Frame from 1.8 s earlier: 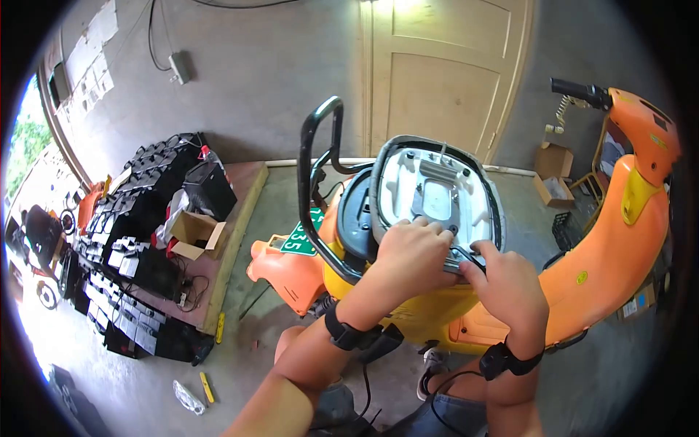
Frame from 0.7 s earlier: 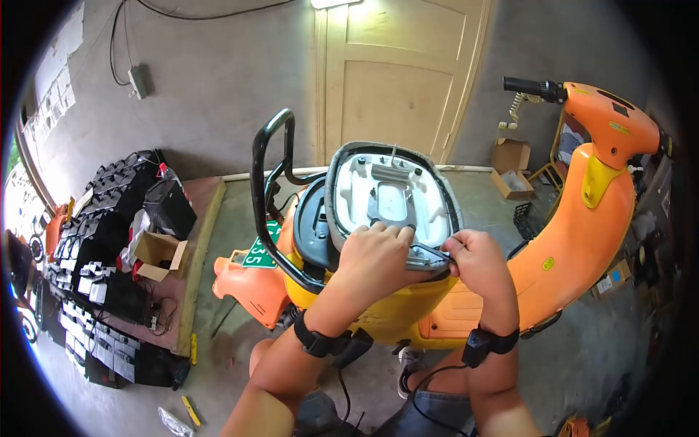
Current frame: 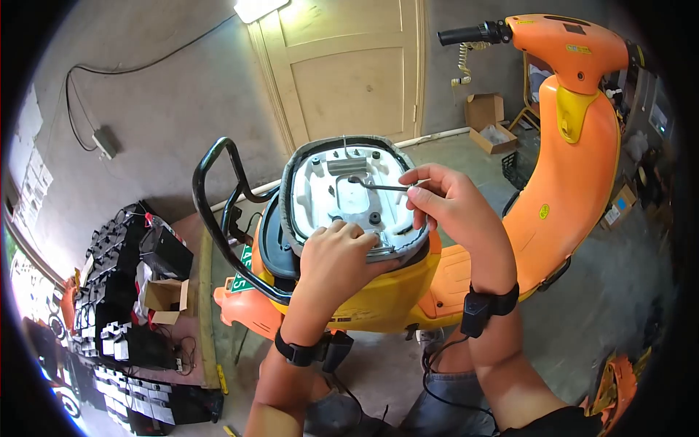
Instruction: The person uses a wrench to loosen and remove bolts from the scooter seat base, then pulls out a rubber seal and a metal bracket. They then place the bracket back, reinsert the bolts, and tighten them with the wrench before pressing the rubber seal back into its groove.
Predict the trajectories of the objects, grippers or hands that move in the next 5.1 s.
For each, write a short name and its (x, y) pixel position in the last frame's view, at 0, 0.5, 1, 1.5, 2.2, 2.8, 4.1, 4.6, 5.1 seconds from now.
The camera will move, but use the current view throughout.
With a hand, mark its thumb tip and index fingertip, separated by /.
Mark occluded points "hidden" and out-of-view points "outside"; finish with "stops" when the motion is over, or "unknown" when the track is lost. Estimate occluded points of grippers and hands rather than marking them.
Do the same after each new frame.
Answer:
dark metal ring wrench: (391, 188) (401, 189) (373, 204) (368, 201) (370, 199) (371, 191) (375, 207) (405, 215) (389, 272)
scooter seat with white plastic base: (354, 201) (357, 200) (359, 201) (355, 203) (353, 202) (359, 201) (382, 200) (377, 200) (348, 205)
left hand: (391, 264)/(372, 241) (379, 269)/(365, 251) (367, 220)/(359, 225) (366, 228)/(353, 237) (357, 235)/(346, 240) (347, 210)/(346, 220) (366, 218)/(351, 233) stops
right hand: (410, 192)/(401, 185) (397, 172)/(391, 175) (367, 188)/(363, 179) (358, 190)/(357, 174) (360, 188)/(363, 171) (363, 181)/(363, 167) (382, 190)/(393, 172) (415, 186)/(428, 193) (379, 292)/(400, 284)

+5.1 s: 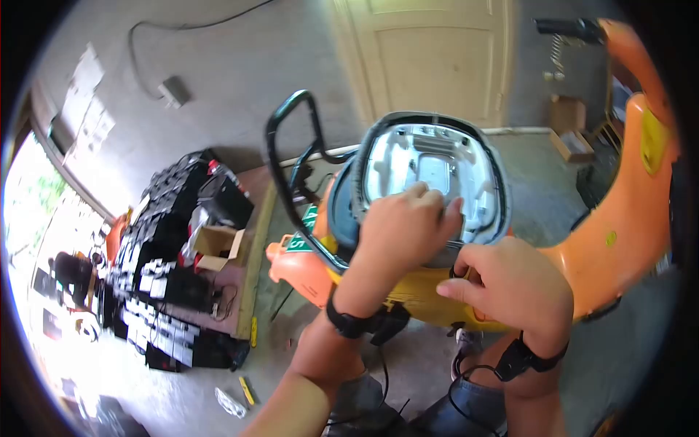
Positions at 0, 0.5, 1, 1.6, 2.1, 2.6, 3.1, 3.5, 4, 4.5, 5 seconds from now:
dark metal ring wrench: (463, 268) (450, 254) hidden hidden hidden (483, 200) (529, 177) (507, 175) (532, 175) (536, 208) (548, 198)
scooter seat with white plastic base: (433, 184) (414, 179) (432, 183) (451, 182) (442, 181) (431, 182) (441, 180) (439, 183) (461, 177) (449, 188) (451, 193)
left hand: (454, 203)/(427, 215) (460, 204)/(435, 215) (453, 202)/(430, 217) (448, 204)/(428, 218) (451, 208)/(434, 215) (454, 211)/(438, 214) (474, 239)/(466, 219) (465, 225)/(464, 217) (452, 221)/(450, 214) (408, 204)/(401, 200) (409, 209)/(399, 199)
right hand: (448, 287)/(470, 283) (423, 276)/(454, 271) (411, 268)/(446, 252) (422, 271)/(452, 256) (426, 267)/(448, 268) (490, 218)/(499, 201) (526, 176)/(525, 166) (492, 168)/(490, 180) (520, 171)/(513, 176) (515, 211)/(511, 214) (539, 194)/(551, 203)

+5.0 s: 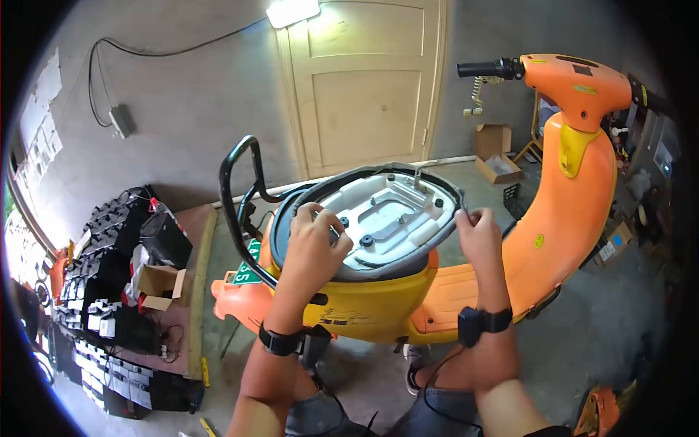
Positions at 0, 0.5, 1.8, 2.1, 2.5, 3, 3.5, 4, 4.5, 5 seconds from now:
dark metal ring wrench: (465, 215) (478, 219) (402, 250) (397, 254) (394, 249) (391, 262) (384, 274) (385, 293) (361, 291) (356, 290)
scooter seat with white plastic base: (377, 221) (383, 220) (408, 243) (405, 242) (399, 241) (394, 240) stops
left hand: (342, 236)/(333, 229) (337, 243)/(335, 234) (365, 248)/(355, 241) (364, 248)/(355, 240) (363, 248)/(358, 238) (364, 246)/(358, 236) (366, 245)/(358, 234) (364, 238)/(358, 232) stops
right hand: (456, 213)/(469, 219) (467, 211)/(468, 219) (408, 255)/(397, 249) (395, 258)/(387, 252) (391, 252)/(387, 244) (388, 260)/(383, 254) (394, 298)/(382, 278) (389, 325)/(375, 298) (338, 324)/(360, 301) (321, 305)/(328, 298)

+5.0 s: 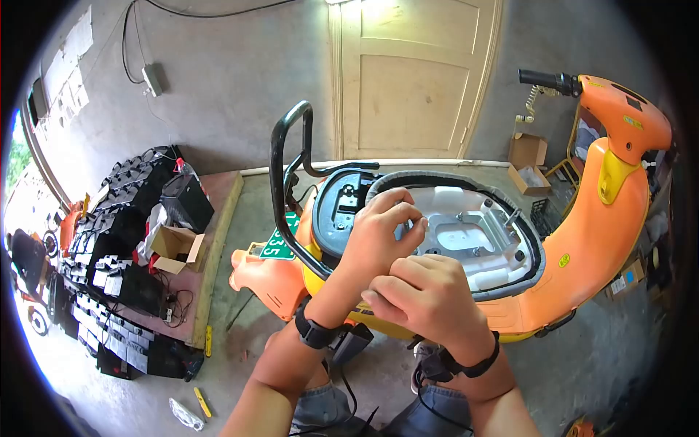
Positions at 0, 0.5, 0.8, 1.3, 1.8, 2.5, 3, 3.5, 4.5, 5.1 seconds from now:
dark metal ring wrench: (413, 284) (407, 282) (405, 282) (407, 281) (411, 283) (412, 285) (410, 284) (411, 283) (454, 228) (448, 240)
scooter seat with white plastic base: (452, 234) (446, 233) (445, 234) (450, 233) (450, 234) (446, 234) (438, 231) (444, 234) (453, 237) (454, 238)
right hand: (371, 296)/(383, 289) (402, 313)/(390, 298) (403, 313)/(391, 291) (399, 314)/(390, 288) (401, 308)/(394, 286) (411, 300)/(403, 291) (402, 306)/(399, 288) (399, 307)/(398, 305) (470, 215)/(472, 191) (466, 233)/(478, 230)

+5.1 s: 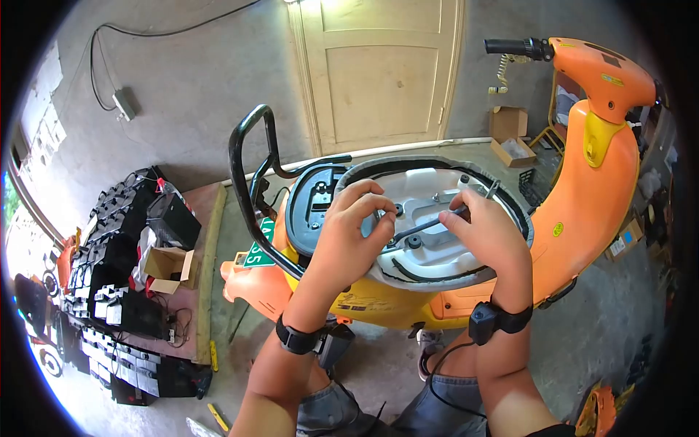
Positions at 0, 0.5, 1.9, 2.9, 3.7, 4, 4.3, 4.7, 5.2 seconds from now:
dark metal ring wrench: (427, 225) (425, 227) (417, 260) (421, 268) (407, 274) (407, 276) (409, 276) (407, 267) (410, 274)
right hand: (444, 216)/(458, 211) (440, 219)/(449, 218) (450, 302)/(428, 282) (443, 309)/(431, 264) (413, 329)/(408, 274) (403, 321)/(408, 275) (396, 317)/(413, 272) (394, 305)/(411, 267) (398, 300)/(408, 275)

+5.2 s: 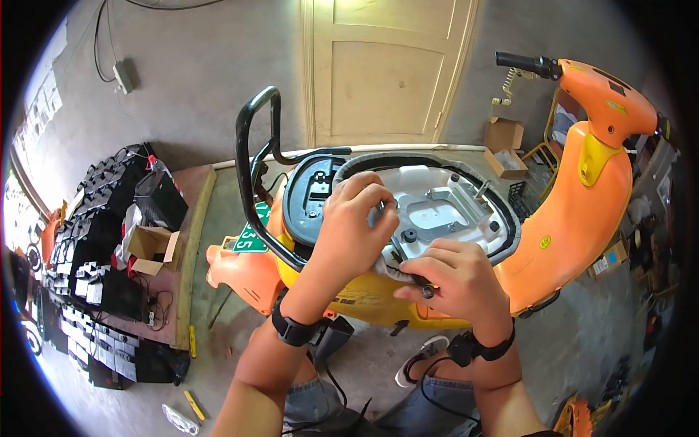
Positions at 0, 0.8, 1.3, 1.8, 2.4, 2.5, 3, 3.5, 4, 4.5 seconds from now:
dark metal ring wrench: (411, 269) (410, 263) (433, 246) (427, 248) (452, 217) (445, 220) (428, 230) (436, 203) (400, 190) (392, 189)
right hand: (397, 294)/(409, 269) (399, 294)/(413, 265) (443, 246)/(444, 232) (428, 249)/(437, 245) (460, 212)/(468, 227) (458, 215)/(462, 227) (441, 220)/(439, 211) (460, 174)/(456, 168) (395, 148)/(393, 153) (380, 168)/(388, 165)

